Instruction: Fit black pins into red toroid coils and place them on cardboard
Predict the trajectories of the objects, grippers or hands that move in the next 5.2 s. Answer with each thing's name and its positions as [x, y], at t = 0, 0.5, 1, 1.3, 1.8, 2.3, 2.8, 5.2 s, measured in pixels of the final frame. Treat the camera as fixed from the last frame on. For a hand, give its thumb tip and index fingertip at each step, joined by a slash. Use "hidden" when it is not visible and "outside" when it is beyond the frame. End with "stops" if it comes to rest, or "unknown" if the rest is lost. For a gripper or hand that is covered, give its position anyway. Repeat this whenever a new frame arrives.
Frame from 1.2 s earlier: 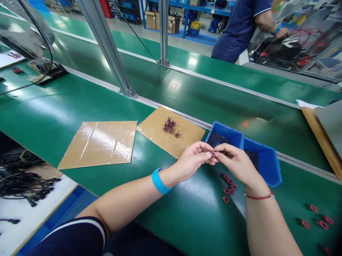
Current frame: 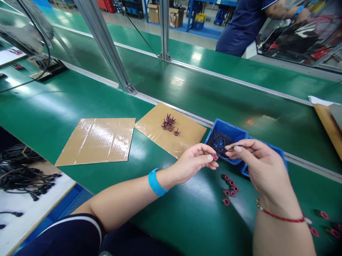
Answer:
black pin: [224, 149] [220, 152] [224, 148] [220, 150] [217, 151] [219, 151] [224, 151] hidden
left hand: [217, 158]/[214, 154] [218, 159]/[215, 156] [216, 158]/[214, 153] [213, 153]/[210, 149] [213, 153]/[211, 150] [213, 153]/[211, 149] [215, 153]/[215, 154] [146, 152]/[143, 139]
right hand: [232, 145]/[233, 146] [227, 146]/[228, 148] [232, 144]/[230, 144] [230, 146]/[230, 147] [227, 148]/[226, 148] [224, 150]/[222, 147] [231, 144]/[231, 143] outside

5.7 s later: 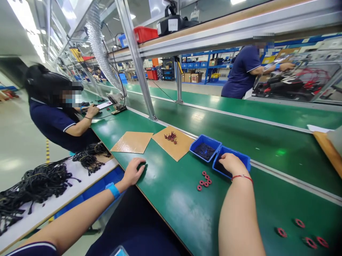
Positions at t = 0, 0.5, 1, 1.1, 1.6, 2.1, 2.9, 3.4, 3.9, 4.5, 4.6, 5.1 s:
red toroid coil: [199, 188] [199, 188] [199, 188] [199, 186] [191, 162] [189, 160] stops
left hand: [145, 165]/[146, 163] [146, 166]/[147, 166] [202, 197]/[201, 189] [201, 194]/[201, 189] [192, 163]/[195, 162] [190, 160]/[192, 164] stops
right hand: [216, 157]/[218, 155] [217, 159]/[220, 159] [217, 156]/[220, 155] [221, 155]/[221, 154] [200, 159]/[202, 164] [198, 159]/[199, 163] [198, 162]/[197, 164] [198, 164]/[196, 164] stops

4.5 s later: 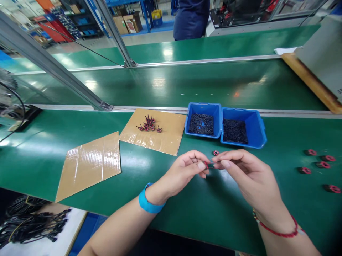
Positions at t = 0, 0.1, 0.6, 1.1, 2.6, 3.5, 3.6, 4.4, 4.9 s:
left hand: [208, 164]/[208, 163] [208, 164]/[208, 163] [209, 164]/[208, 164] [209, 165]/[212, 160] [210, 167]/[210, 160] [210, 170]/[208, 153] [211, 172]/[209, 154] stops
right hand: [221, 162]/[218, 161] [222, 161]/[220, 160] [220, 163]/[217, 162] [219, 159]/[216, 166] [215, 160]/[210, 165] [211, 158]/[208, 162] [212, 160]/[208, 165] [211, 165]/[209, 168] [215, 164]/[211, 162]

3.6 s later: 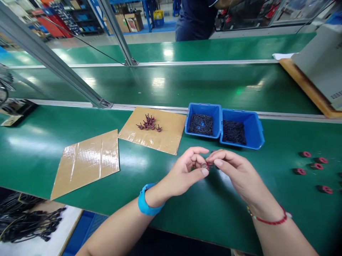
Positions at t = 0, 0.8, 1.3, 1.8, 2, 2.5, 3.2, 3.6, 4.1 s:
red toroid coil: [207, 166] [207, 168] [206, 166] [203, 161] [203, 161] [207, 165] [203, 160] [203, 159] [188, 145]
left hand: [211, 171]/[208, 153] [210, 174]/[210, 156] [209, 172]/[209, 154] [207, 166]/[202, 152] [207, 167]/[201, 160] [207, 162]/[207, 163] [203, 157]/[201, 158] [204, 159]/[201, 159] [190, 145]/[188, 142]
right hand: [211, 159]/[208, 164] [210, 164]/[208, 167] [215, 163]/[211, 161] [209, 162]/[208, 162] [210, 163]/[210, 170] [211, 160]/[206, 159] [224, 152]/[223, 155] [222, 153]/[221, 158] [189, 120]/[191, 121]

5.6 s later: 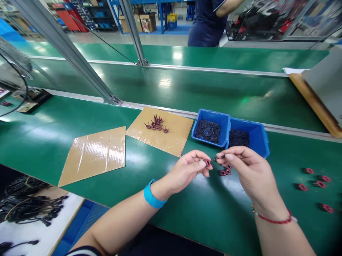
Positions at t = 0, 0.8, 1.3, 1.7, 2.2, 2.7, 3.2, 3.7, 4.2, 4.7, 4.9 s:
red toroid coil: [207, 163] [209, 164] [205, 159] [206, 160] [206, 161] [199, 151] [194, 147] [202, 157] [204, 161] stops
black pin: [214, 159] [214, 161] [208, 154] [210, 155] [210, 156] [202, 147] [199, 146] hidden hidden hidden hidden
black pin: hidden hidden hidden hidden hidden hidden hidden [212, 149] [213, 159] [210, 162] [205, 153]
left hand: [209, 162]/[209, 161] [209, 163]/[209, 162] [206, 160]/[206, 156] [207, 161]/[207, 157] [208, 161]/[207, 157] [198, 151]/[198, 151] [193, 146]/[195, 147] [200, 152]/[203, 158] [203, 154]/[205, 164] [205, 155]/[205, 163] [203, 156]/[207, 156]
right hand: [224, 153]/[224, 153] [222, 158]/[220, 157] [224, 155]/[225, 155] [222, 157]/[222, 157] [221, 160]/[221, 158] [213, 135]/[209, 131] [209, 127]/[208, 130] [216, 143]/[217, 145] [221, 152]/[221, 153] [218, 154]/[213, 149] [227, 147]/[222, 142]

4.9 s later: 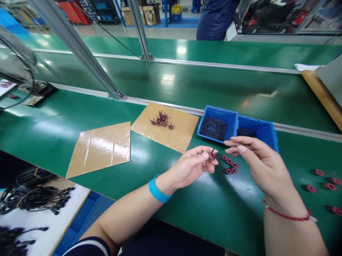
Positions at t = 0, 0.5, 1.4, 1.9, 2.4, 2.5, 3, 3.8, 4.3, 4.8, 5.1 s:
red toroid coil: [212, 156] [154, 129] hidden hidden hidden hidden hidden hidden hidden hidden hidden
red toroid coil: [228, 171] [228, 171] [228, 171] [227, 169] [220, 162] [218, 162] [214, 160] [219, 164] stops
left hand: [211, 154]/[215, 153] [155, 129]/[152, 127] [173, 147]/[172, 141] [228, 173]/[224, 168] [221, 165]/[217, 157] [218, 166]/[215, 158] [214, 161]/[211, 157] [216, 160]/[219, 163] [217, 161]/[219, 165] stops
right hand: [236, 145]/[230, 140] [207, 161]/[206, 164] [255, 156]/[254, 153] [232, 130]/[229, 124] [238, 142]/[234, 143] [238, 140]/[235, 142] [242, 138]/[240, 140] [233, 156]/[232, 160] [235, 160]/[235, 164] stops

